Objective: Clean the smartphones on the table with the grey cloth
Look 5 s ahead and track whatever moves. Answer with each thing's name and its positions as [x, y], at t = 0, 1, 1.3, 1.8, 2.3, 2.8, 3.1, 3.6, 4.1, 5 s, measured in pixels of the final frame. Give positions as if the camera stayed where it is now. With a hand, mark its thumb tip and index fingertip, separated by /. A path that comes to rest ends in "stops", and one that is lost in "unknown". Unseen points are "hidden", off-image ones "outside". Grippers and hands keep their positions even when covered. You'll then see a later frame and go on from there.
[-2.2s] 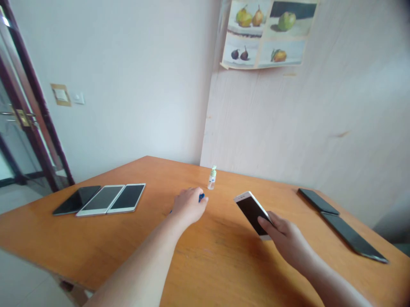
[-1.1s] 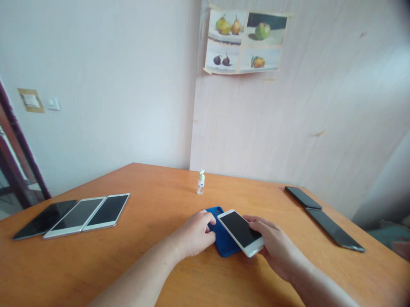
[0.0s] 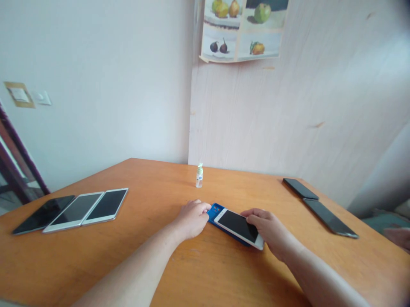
left hand: [205, 215]/[211, 218] [216, 220]/[219, 217] [216, 222]/[219, 219] [215, 221]/[219, 218] [217, 222]/[220, 217] [215, 221]/[219, 216] [215, 222]/[219, 216] [217, 222]/[220, 216] [217, 222]/[220, 216] [215, 220]/[217, 218]
right hand: [246, 220]/[239, 217] [243, 214]/[237, 216] [242, 214]/[237, 216] [244, 217]/[238, 208] [247, 220]/[247, 213] [250, 234]/[249, 219] [249, 235]/[251, 223] [259, 225]/[261, 229] [257, 228]/[260, 229] [237, 242]/[236, 210]

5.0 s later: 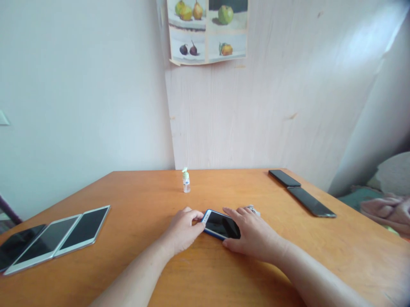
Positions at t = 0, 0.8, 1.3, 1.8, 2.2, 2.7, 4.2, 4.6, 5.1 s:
white smartphone: [223, 226] [218, 213] [216, 218] [214, 222] [209, 230] [207, 227] [220, 204] [211, 214] [207, 222]
blue phone case: [222, 230] [218, 217] [216, 219] [214, 224] [209, 231] [207, 228] [220, 205] [211, 215] [207, 223]
left hand: [204, 225]/[207, 222] [202, 209]/[203, 212] [198, 207]/[203, 204] [198, 204]/[203, 198] [199, 205]/[203, 207] [198, 203]/[202, 206] [210, 226]/[214, 227] [202, 206]/[202, 212] [194, 201]/[198, 197]
right hand: [227, 243]/[224, 211] [223, 227]/[223, 195] [226, 215]/[223, 217] [223, 219]/[222, 226] [219, 225]/[218, 234] [220, 230]/[218, 235] [224, 211]/[221, 215] [216, 223]/[214, 227] [213, 230]/[212, 234]

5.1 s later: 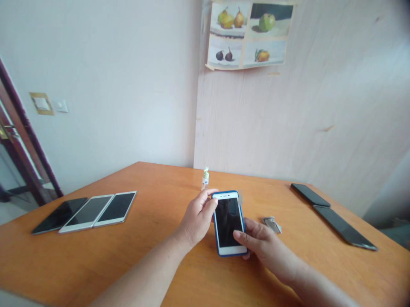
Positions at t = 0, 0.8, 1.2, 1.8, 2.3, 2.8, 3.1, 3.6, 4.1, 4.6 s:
white smartphone: [229, 223] [227, 225] [223, 228] [222, 226] [226, 223] [232, 215] [232, 215] [229, 212] [228, 209] [230, 214]
blue phone case: [229, 223] [227, 226] [223, 228] [222, 226] [226, 225] [232, 216] [232, 216] [229, 213] [228, 210] [230, 215]
left hand: [217, 200]/[220, 196] [220, 199]/[223, 196] [221, 202]/[224, 197] [217, 199]/[219, 196] [213, 192]/[214, 191] [230, 211]/[227, 210] [229, 210]/[227, 210] [227, 208]/[225, 208] [225, 206]/[223, 206] [228, 209]/[227, 207]
right hand: [235, 232]/[233, 236] [234, 236]/[235, 242] [231, 240]/[230, 245] [232, 237]/[228, 236] [241, 221]/[235, 228] [245, 216]/[240, 223] [244, 217]/[238, 222] [241, 223]/[235, 217] [245, 226]/[238, 221] [238, 225]/[239, 208]

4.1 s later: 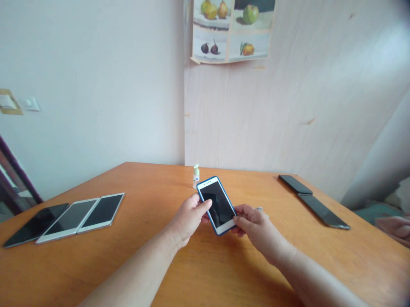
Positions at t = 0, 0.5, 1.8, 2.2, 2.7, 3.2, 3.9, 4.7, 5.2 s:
white smartphone: [217, 205] [220, 209] [218, 213] [215, 216] [216, 217] [221, 211] hidden hidden [317, 191]
blue phone case: [217, 206] [220, 210] [218, 214] [215, 217] [216, 219] [220, 215] [239, 196] [269, 185] [315, 187]
left hand: [214, 201]/[213, 202] [217, 204]/[217, 202] [207, 196]/[208, 194] [206, 194]/[206, 191] [204, 195]/[205, 193] [197, 186]/[205, 190] [218, 213]/[216, 218] stops
right hand: [234, 219]/[228, 215] [228, 219]/[228, 202] [231, 234]/[225, 197] [231, 236]/[222, 200] [231, 237]/[221, 201] [230, 231]/[233, 195] [253, 199]/[239, 199] [278, 185]/[271, 188] [319, 195]/[321, 198]

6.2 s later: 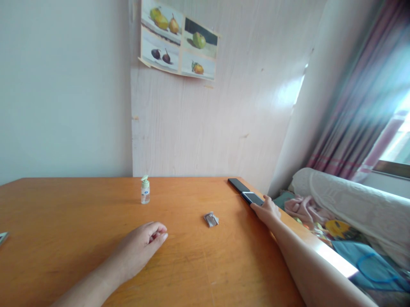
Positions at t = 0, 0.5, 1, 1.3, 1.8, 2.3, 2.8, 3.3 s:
white smartphone: [255, 200] [254, 201] [253, 201] [253, 200] [253, 201] [254, 192] [243, 183] [238, 182]
blue phone case: [254, 202] [253, 203] [252, 203] [252, 203] [252, 203] [253, 194] [242, 185] [238, 184]
right hand: [253, 204]/[264, 196] [253, 206]/[263, 197] [251, 207]/[263, 199] [251, 207]/[261, 201] [252, 206]/[261, 200] [252, 195]/[265, 190] [240, 185]/[251, 181] [236, 184]/[246, 180]

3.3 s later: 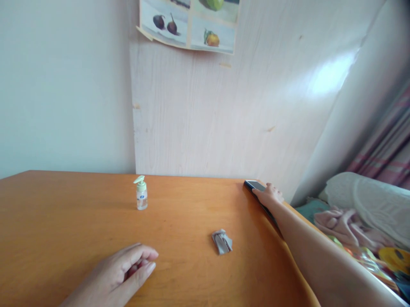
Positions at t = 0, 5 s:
blue phone case: [256, 189] [261, 197]
right hand: [254, 189]/[267, 185] [274, 192]/[271, 196]

